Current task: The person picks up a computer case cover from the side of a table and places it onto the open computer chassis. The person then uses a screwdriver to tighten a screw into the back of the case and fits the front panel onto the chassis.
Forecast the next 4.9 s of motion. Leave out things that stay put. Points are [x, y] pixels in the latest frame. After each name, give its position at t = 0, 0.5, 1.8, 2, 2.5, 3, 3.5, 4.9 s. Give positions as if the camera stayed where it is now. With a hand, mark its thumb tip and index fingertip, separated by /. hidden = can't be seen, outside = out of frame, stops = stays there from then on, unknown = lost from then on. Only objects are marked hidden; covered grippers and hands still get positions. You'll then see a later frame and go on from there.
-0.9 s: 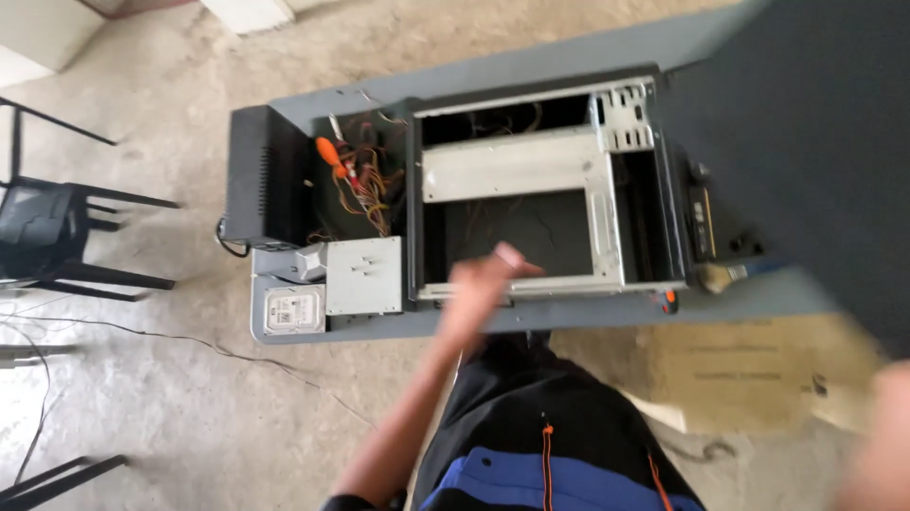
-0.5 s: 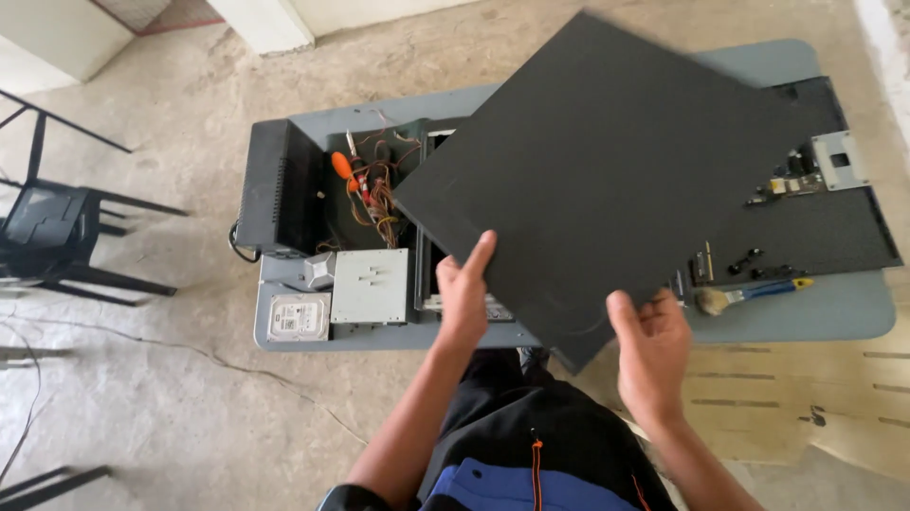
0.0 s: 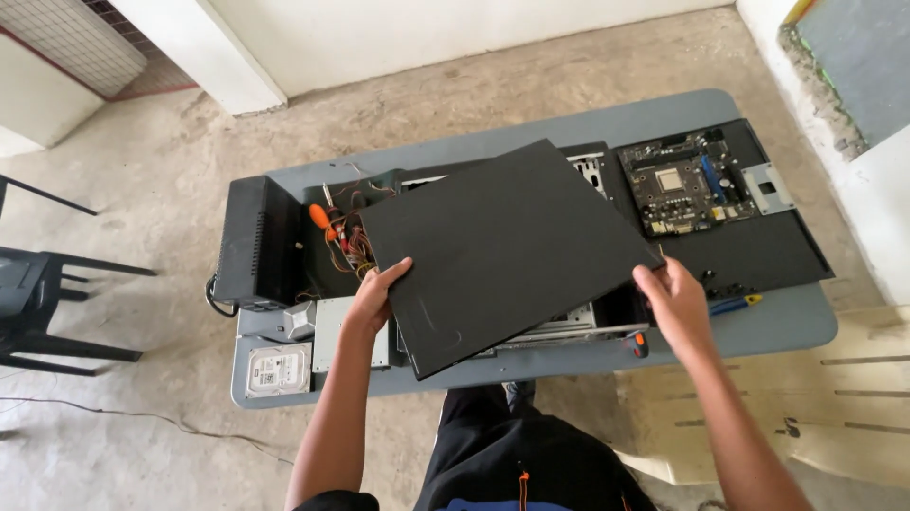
left hand: [416, 256]/[415, 267] [403, 243]/[401, 255] [413, 238]/[402, 242] [412, 238]/[401, 241] [415, 239]/[393, 236] [416, 237]/[392, 233] [405, 242]/[394, 244] [436, 349]/[398, 309]
right hand: [638, 272]/[651, 260] [622, 329]/[651, 343] [621, 330]/[650, 340] [623, 330]/[651, 338] [620, 331]/[652, 323] [618, 337]/[655, 333] [614, 339]/[660, 348] [644, 331]/[648, 306]

